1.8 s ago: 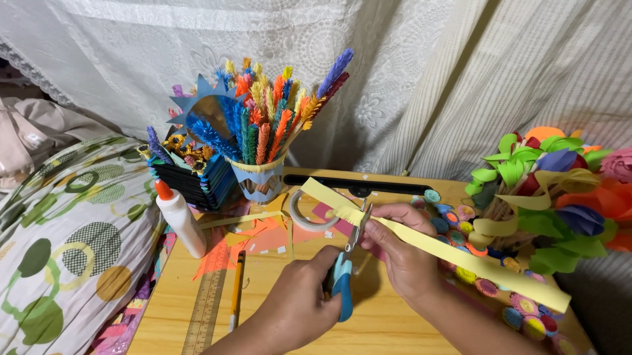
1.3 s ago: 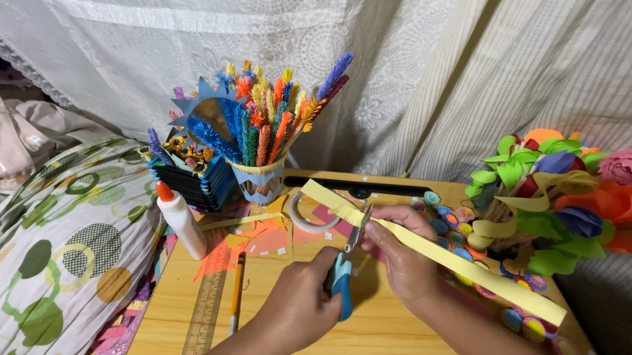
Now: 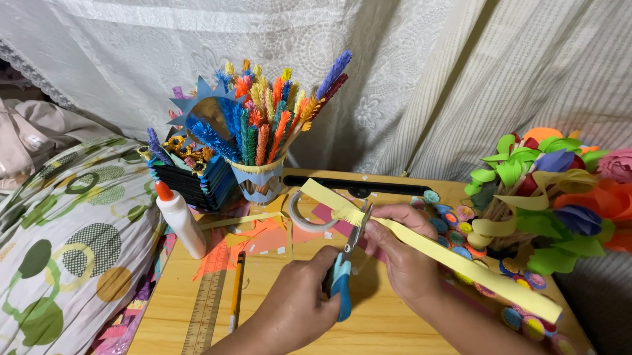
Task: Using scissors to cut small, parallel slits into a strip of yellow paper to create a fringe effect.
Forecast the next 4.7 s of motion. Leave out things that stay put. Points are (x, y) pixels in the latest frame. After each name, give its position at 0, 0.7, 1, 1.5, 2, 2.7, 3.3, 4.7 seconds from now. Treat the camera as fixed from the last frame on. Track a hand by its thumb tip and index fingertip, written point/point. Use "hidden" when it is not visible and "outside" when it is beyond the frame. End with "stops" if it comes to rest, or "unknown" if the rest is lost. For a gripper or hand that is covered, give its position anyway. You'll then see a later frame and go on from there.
long yellow paper strip: (444, 257) (441, 255) (439, 258) (437, 257) (436, 255) (434, 254) stops

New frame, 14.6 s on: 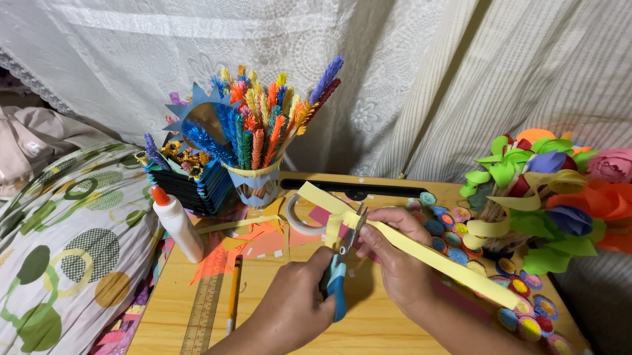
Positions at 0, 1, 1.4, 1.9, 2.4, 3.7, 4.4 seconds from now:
left hand: (330, 295)/(337, 271) (330, 295)/(334, 272) (329, 294)/(335, 269) (328, 297)/(330, 278) (329, 296)/(332, 283) (329, 300)/(337, 280) (327, 300)/(329, 282)

